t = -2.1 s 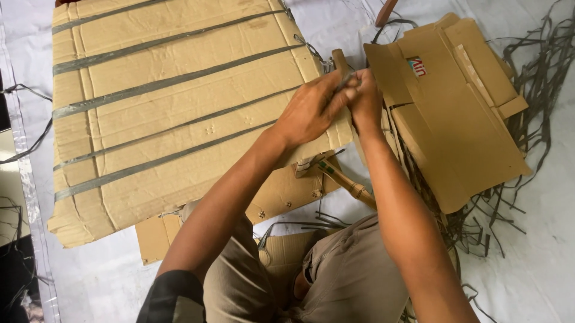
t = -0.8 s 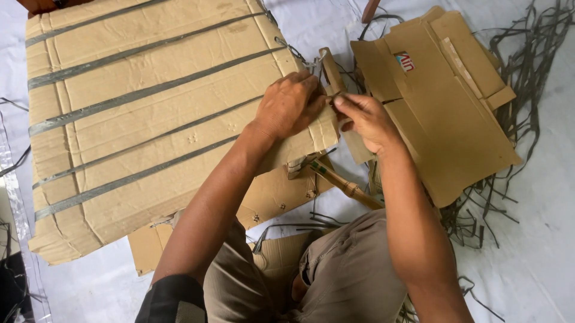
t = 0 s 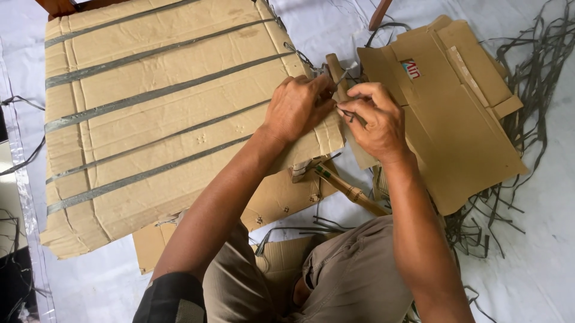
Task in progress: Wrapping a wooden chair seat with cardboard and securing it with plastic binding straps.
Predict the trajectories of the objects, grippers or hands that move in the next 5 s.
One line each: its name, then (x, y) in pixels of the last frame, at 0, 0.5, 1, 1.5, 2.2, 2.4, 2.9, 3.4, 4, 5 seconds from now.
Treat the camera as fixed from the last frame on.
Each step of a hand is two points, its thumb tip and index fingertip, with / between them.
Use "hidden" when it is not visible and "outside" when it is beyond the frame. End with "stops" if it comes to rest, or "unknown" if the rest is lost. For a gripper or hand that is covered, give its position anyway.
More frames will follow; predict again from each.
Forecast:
left hand: (331, 106)/(324, 93) (326, 102)/(334, 65) (330, 105)/(336, 65) (326, 108)/(333, 71) (330, 104)/(328, 103) (331, 108)/(331, 105) (326, 104)/(325, 105) (325, 110)/(325, 103) (332, 111)/(331, 112) (334, 111)/(336, 112)
right hand: (344, 107)/(340, 106) (339, 108)/(338, 112) (344, 102)/(346, 97) (337, 109)/(336, 103) (341, 98)/(339, 109) (340, 95)/(338, 105) (347, 106)/(346, 109) (349, 117)/(348, 113) (337, 118)/(333, 110) (338, 102)/(338, 104)

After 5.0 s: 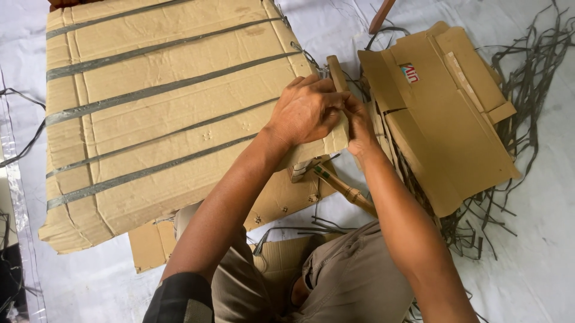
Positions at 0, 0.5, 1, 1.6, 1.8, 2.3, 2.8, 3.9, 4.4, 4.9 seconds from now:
flat cardboard sheet with a cut-out hole: (437, 128) (437, 128) (437, 128) (437, 128) (437, 128) (437, 128) (437, 128) (437, 128) (454, 112) (470, 119)
grey plastic binding strap: (178, 161) (179, 160) (180, 158) (180, 148) (183, 134) stops
left hand: (334, 111)/(337, 112) (332, 110)/(335, 112) (331, 109)/(333, 111) (330, 109)/(339, 94) (338, 145)/(348, 126) (298, 194)/(300, 187) (320, 226)/(324, 218) (335, 226)/(341, 221) stops
right hand: (337, 102)/(337, 104) (342, 112)/(340, 108) (352, 115)/(343, 106) (349, 109)/(345, 108) (352, 113)/(348, 109) (389, 132)/(383, 121) (449, 158)/(452, 151) (434, 206)/(435, 207) (452, 198)/(443, 202) (416, 190)/(414, 189)

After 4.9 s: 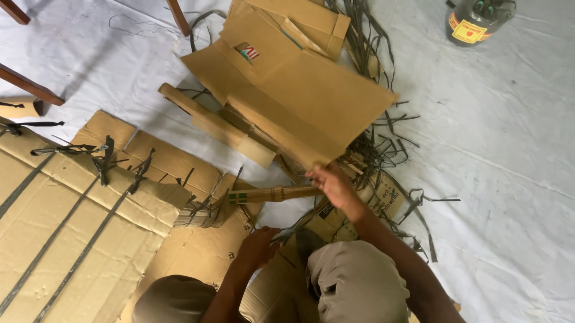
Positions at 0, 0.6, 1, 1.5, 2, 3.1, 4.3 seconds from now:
flat cardboard sheet with a cut-out hole: (292, 94) (285, 118) (286, 122) (279, 112) (274, 93) hidden hidden
left hand: (277, 245)/(279, 232) (275, 244)/(279, 231) (274, 244)/(278, 230) (279, 242)/(281, 228) (268, 266)/(267, 255) unknown
right hand: (317, 169)/(316, 167) (319, 197)/(315, 200) (321, 179)/(316, 186) (322, 161)/(317, 161) (335, 153)/(331, 153) unknown

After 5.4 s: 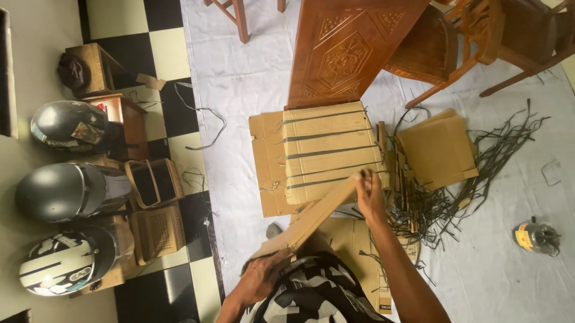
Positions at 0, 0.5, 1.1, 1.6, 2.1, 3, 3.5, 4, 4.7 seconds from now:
flat cardboard sheet with a cut-out hole: (313, 220) (247, 195) (199, 126) (188, 31) outside outside outside outside outside
left hand: (279, 268)/(292, 250) (235, 245)/(233, 233) (196, 184)/(199, 189) (182, 116)/(189, 127) (187, 90)/(198, 104) outside outside/(332, 6) outside outside
right hand: (359, 175)/(366, 167) (311, 172)/(308, 167) (272, 133)/(265, 130) (265, 76)/(257, 78) (274, 63)/(278, 63) outside outside (311, 8)/(327, 6) (287, 9)/(310, 3)

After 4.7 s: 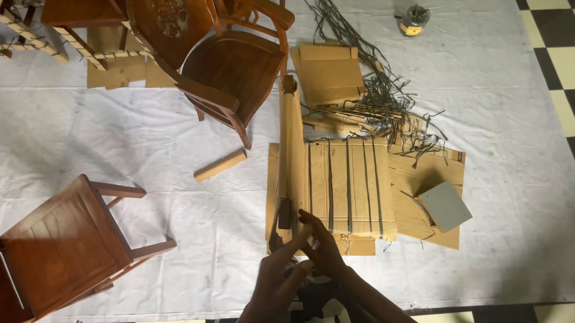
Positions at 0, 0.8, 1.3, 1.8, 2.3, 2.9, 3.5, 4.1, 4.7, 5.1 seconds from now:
flat cardboard sheet with a cut-out hole: (290, 153) (301, 147) (304, 143) (299, 145) (296, 151) (225, 169) stops
left hand: (302, 261)/(301, 231) (297, 257)/(284, 221) (309, 234)/(291, 201) (313, 217)/(291, 195) (302, 222)/(283, 202) (293, 251)/(289, 240) (284, 275)/(282, 282) (352, 240)/(347, 239) (385, 227)/(381, 231) (393, 208)/(390, 210)
right hand: (298, 243)/(300, 211) (293, 247)/(302, 215) (306, 233)/(306, 202) (308, 237)/(305, 210) (298, 255)/(300, 231) (326, 280)/(323, 267) (400, 322)/(401, 319) outside/(409, 321) (483, 289)/(478, 286) (476, 301)/(481, 305)

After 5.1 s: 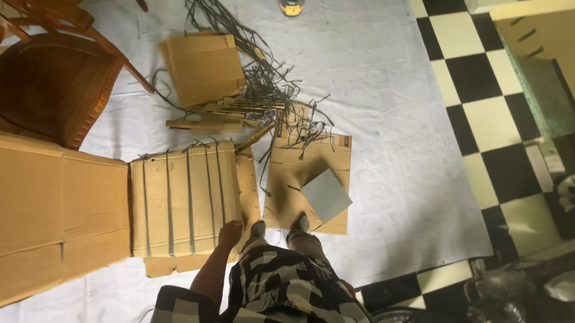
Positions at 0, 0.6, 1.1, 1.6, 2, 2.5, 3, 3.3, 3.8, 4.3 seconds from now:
bunch of long grey plastic straps: (235, 34) (235, 34) (235, 34) (235, 34) (235, 34) (235, 34) (235, 34) (243, 27) (237, 22) (239, 28)
left hand: (241, 226)/(242, 227) (238, 202)/(239, 210) (236, 140)/(237, 150) (238, 129)/(239, 136) (237, 142)/(238, 147) (249, 108)/(249, 108) (258, 96)/(257, 94) (259, 82)/(258, 79) stops
right hand: (344, 301)/(351, 303) (350, 213)/(350, 215) (322, 159)/(319, 161) (327, 142)/(325, 147) (323, 117)/(321, 118) (286, 64)/(287, 70) (271, 68)/(274, 67) (264, 58)/(269, 56) (256, 43)/(261, 46) (269, 57)/(274, 61)

